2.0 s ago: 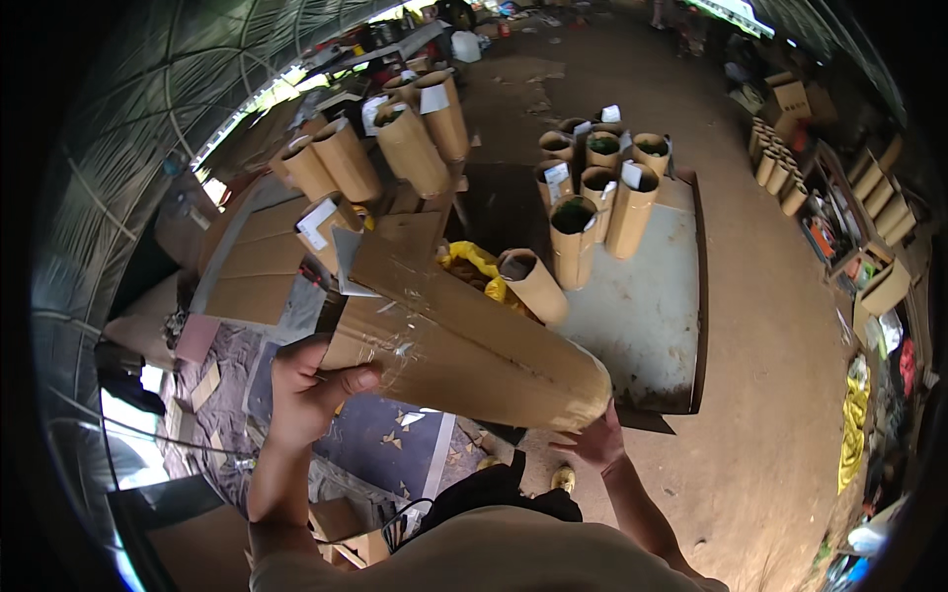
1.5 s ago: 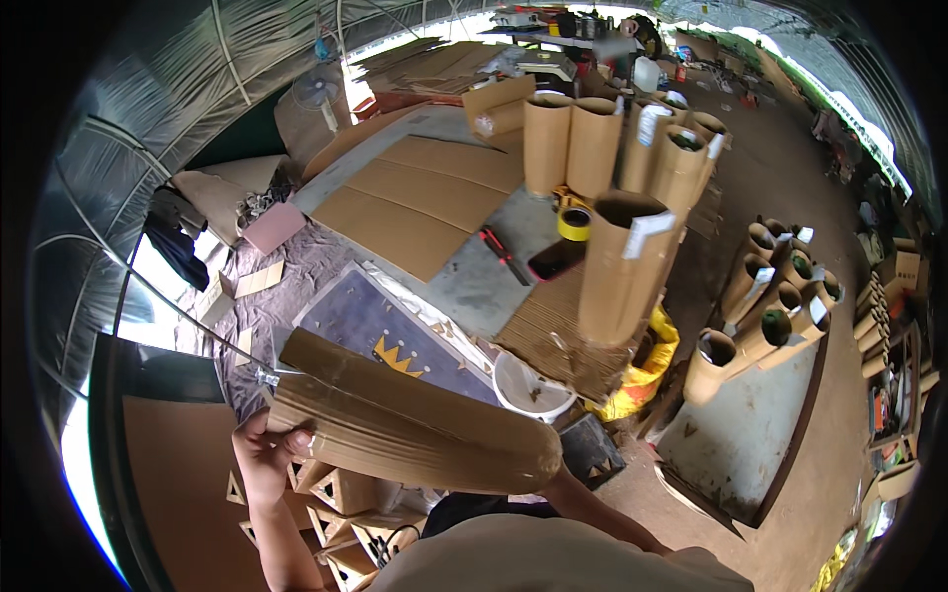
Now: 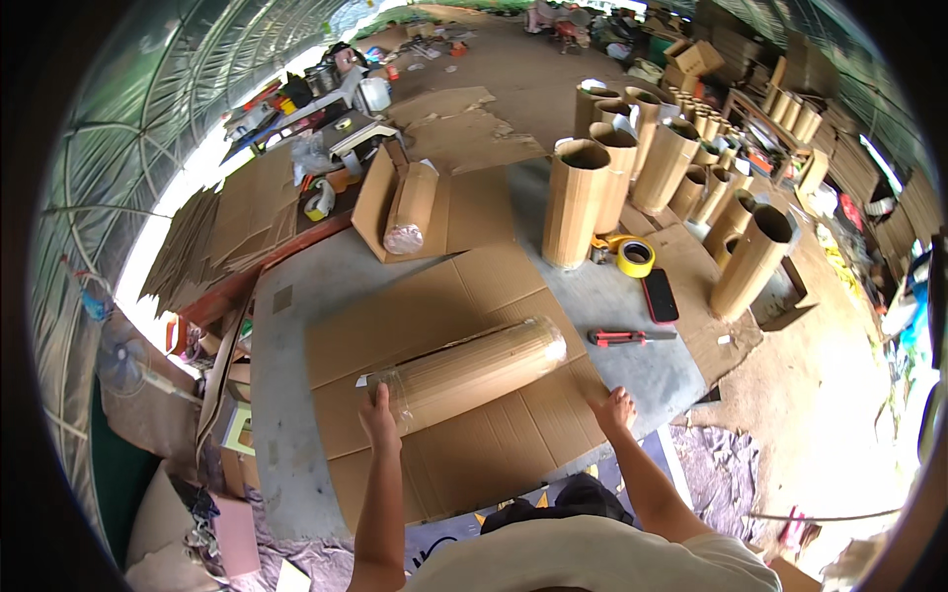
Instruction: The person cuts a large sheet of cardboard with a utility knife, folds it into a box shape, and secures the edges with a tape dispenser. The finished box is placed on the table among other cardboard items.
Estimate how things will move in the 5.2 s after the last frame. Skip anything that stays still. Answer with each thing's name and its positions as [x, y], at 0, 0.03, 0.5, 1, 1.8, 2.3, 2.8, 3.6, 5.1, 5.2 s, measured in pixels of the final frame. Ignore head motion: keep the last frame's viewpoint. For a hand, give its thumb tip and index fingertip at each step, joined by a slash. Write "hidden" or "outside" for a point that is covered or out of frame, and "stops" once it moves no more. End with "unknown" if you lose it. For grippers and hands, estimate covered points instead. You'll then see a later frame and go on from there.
taped cardboard tube: [467, 373] [467, 373] [463, 392] [468, 430] [482, 405] [474, 306] [499, 291] [473, 310] [483, 307] [483, 307]
large creased cardboard sheet: [452, 385] [452, 386] [448, 388] [451, 407] [463, 433] stops
red and black utility knife: [627, 336] [627, 336] [627, 336] [627, 336] [627, 336] [627, 336] [627, 336] [654, 354] [420, 412] [400, 386]
small white paper label: [361, 380] [362, 383] [366, 418] [365, 448] [369, 398] hidden hidden hidden [391, 306] [391, 306]
left hand: [382, 385]/[386, 386] [381, 387]/[385, 387] [381, 418]/[379, 414] [376, 448]/[375, 443] [382, 406]/[386, 412] [380, 343]/[374, 342] [381, 369]/[368, 368] [405, 361]/[406, 362] [394, 333]/[387, 331] [394, 331]/[388, 331]
right hand: [588, 402]/[615, 394] [587, 404]/[613, 396] [575, 412]/[607, 398] [593, 443]/[604, 449] [579, 356]/[559, 364] [532, 295]/[549, 293] [544, 299]/[553, 295] [620, 352]/[627, 352] [411, 443]/[427, 436] [403, 420]/[414, 397]

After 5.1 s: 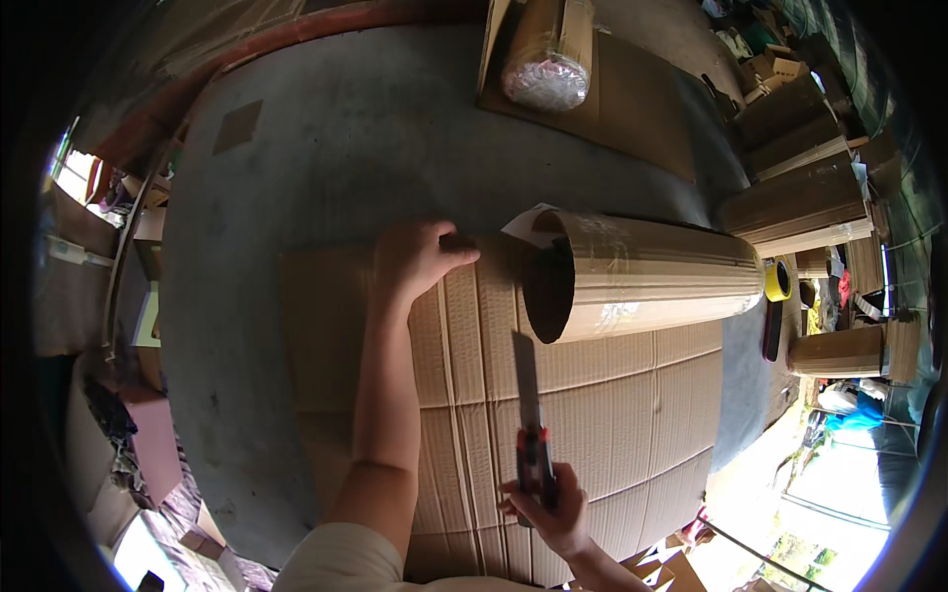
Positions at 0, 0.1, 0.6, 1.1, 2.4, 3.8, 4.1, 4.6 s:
red and black utility knife: [532, 444] [513, 403] [495, 301] [487, 291] [503, 336] [520, 375] [521, 389] [522, 390]
left hand: [475, 257]/[449, 241] [477, 253]/[454, 241] [474, 244]/[461, 249] [471, 237]/[456, 247] [465, 221]/[443, 236] [478, 178]/[449, 184] [483, 179]/[457, 192] [483, 173]/[454, 191]
right hand: [509, 494]/[530, 475] [502, 459]/[529, 420] [511, 347]/[522, 292] [507, 336]/[516, 280] [518, 380]/[524, 325] [521, 425]/[531, 375] [528, 445]/[542, 392] [531, 433]/[540, 391]

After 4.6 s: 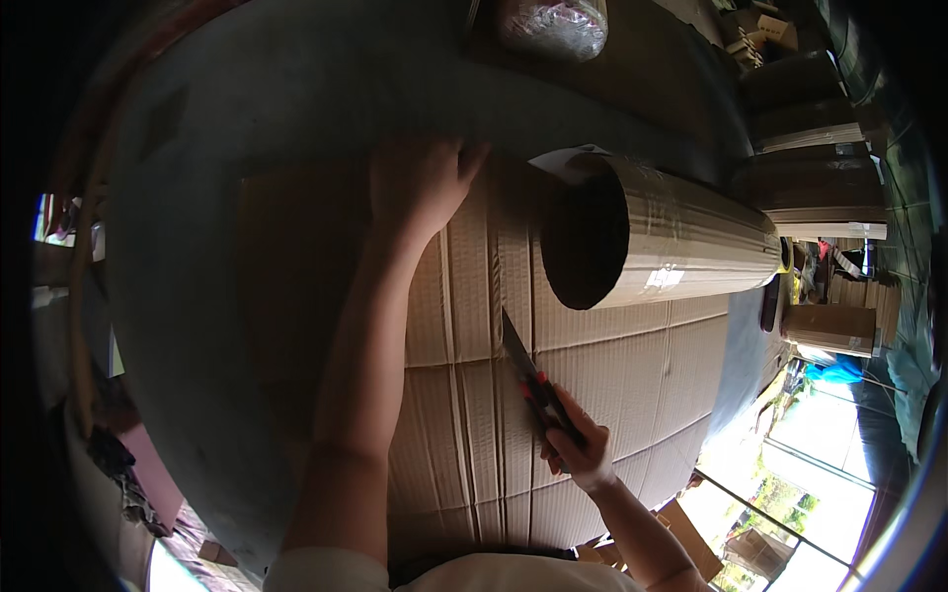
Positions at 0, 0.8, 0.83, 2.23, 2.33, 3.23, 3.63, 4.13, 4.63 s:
large creased cardboard sheet: [496, 370] [531, 416] [529, 415] [519, 435] [513, 442] [534, 456] [524, 448] [524, 449] [529, 482]
red and black utility knife: [539, 391] [527, 360] [525, 360] [548, 386] [540, 412] [534, 504] [535, 525] [535, 535] [522, 546]
left hand: [483, 146]/[444, 167] [375, 166]/[307, 147] [323, 173]/[270, 158] [222, 332]/[225, 271] [206, 338]/[206, 271] [200, 342]/[212, 276] [208, 324]/[221, 278] [296, 517]/[280, 458] [290, 535]/[281, 480]
right hand: [551, 432]/[557, 387] [541, 392]/[540, 347] [540, 392]/[538, 347] [562, 407]/[551, 364] [551, 435]/[539, 395] [546, 522]/[541, 494] [551, 549]/[546, 522] [544, 556]/[542, 536] [535, 570]/[534, 544]

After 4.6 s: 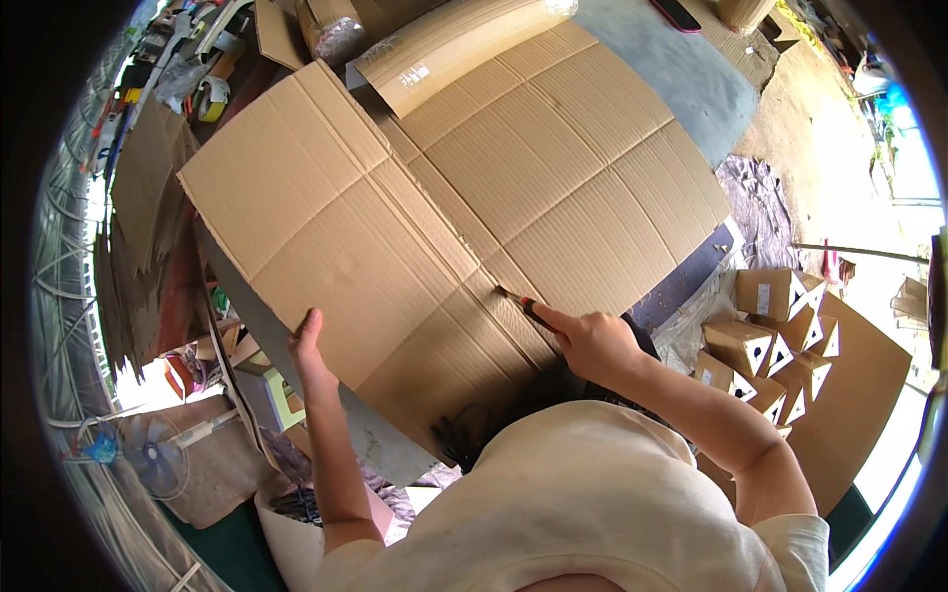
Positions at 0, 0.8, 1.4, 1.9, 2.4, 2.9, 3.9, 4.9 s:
large creased cardboard sheet: [452, 222] [464, 219] [476, 218] [548, 188] [555, 190] [541, 167] stops
narrow cardboard offcut: hidden hidden hidden [368, 274] [358, 269] [355, 275] [344, 273] [312, 505]
red and black utility knife: [529, 308] [529, 318] [558, 373] [576, 381] [545, 370] [551, 380] [648, 297] [605, 179]
left hand: [312, 309]/[316, 293] [301, 312]/[306, 292] [305, 306]/[308, 288] [296, 317]/[301, 299] [295, 321]/[295, 299] [294, 326]/[292, 306] [288, 326]/[287, 307] [355, 569]/[345, 556]
right hand: [569, 339]/[542, 303] [564, 356]/[536, 317] [584, 415]/[567, 374] [597, 416]/[589, 382] [563, 398]/[554, 370] [578, 410]/[558, 377] [665, 340]/[674, 306] [555, 233]/[548, 198]

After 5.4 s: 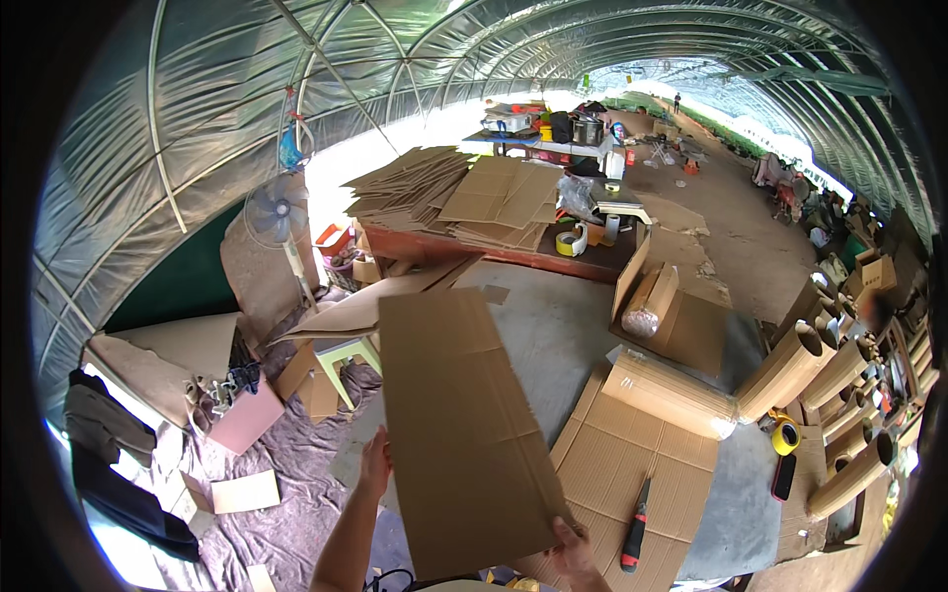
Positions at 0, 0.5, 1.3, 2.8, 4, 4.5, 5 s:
taped cardboard tube: [671, 397] [671, 397] [671, 397] [671, 397] [634, 527] [636, 518] [667, 533]
narrow cardboard offcut: [467, 429] [471, 256] [488, 191] hidden hidden hidden hidden
small white paper label: hidden hidden hidden hidden [499, 535] [500, 523] [633, 516]
left hand: [381, 428]/[398, 433] [430, 443]/[415, 423] [426, 441]/[412, 419] [574, 517]/[593, 510] [529, 542]/[542, 516] [504, 523]/[502, 521] [681, 521]/[672, 511]
right hand: [557, 519]/[547, 522] [520, 321]/[514, 333] [476, 528]/[482, 506] [678, 508]/[677, 496] [692, 543]/[684, 496] [698, 530]/[698, 489] [700, 514]/[695, 517]

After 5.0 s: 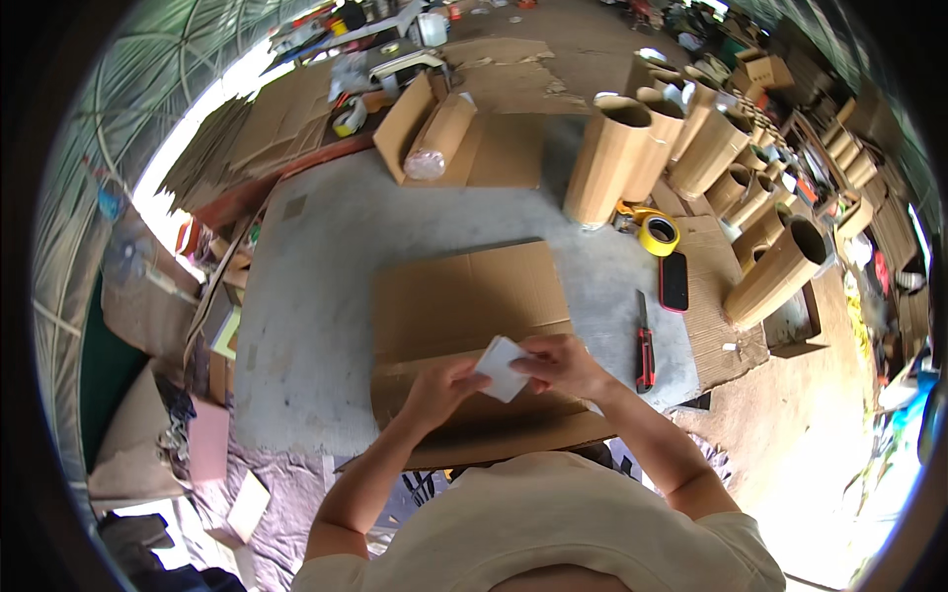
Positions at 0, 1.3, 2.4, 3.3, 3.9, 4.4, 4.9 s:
taped cardboard tube: [481, 397] [475, 386] [461, 371] [496, 378] stops
large creased cardboard sheet: [474, 337] [474, 337] [474, 337] [473, 332] [468, 375] stops
small white paper label: [502, 369] [711, 298] stops
left hand: [490, 380]/[485, 367] [396, 407]/[371, 381] [385, 403]/[361, 365] [500, 407]/[496, 373] [525, 388]/[496, 332] [547, 378]/[522, 354] [546, 371]/[524, 350]
right hand: [516, 365]/[518, 369] [576, 360]/[569, 356] [582, 338]/[565, 335] [530, 286]/[524, 242] [577, 388]/[564, 322] [588, 374]/[583, 344] [579, 370]/[580, 345]

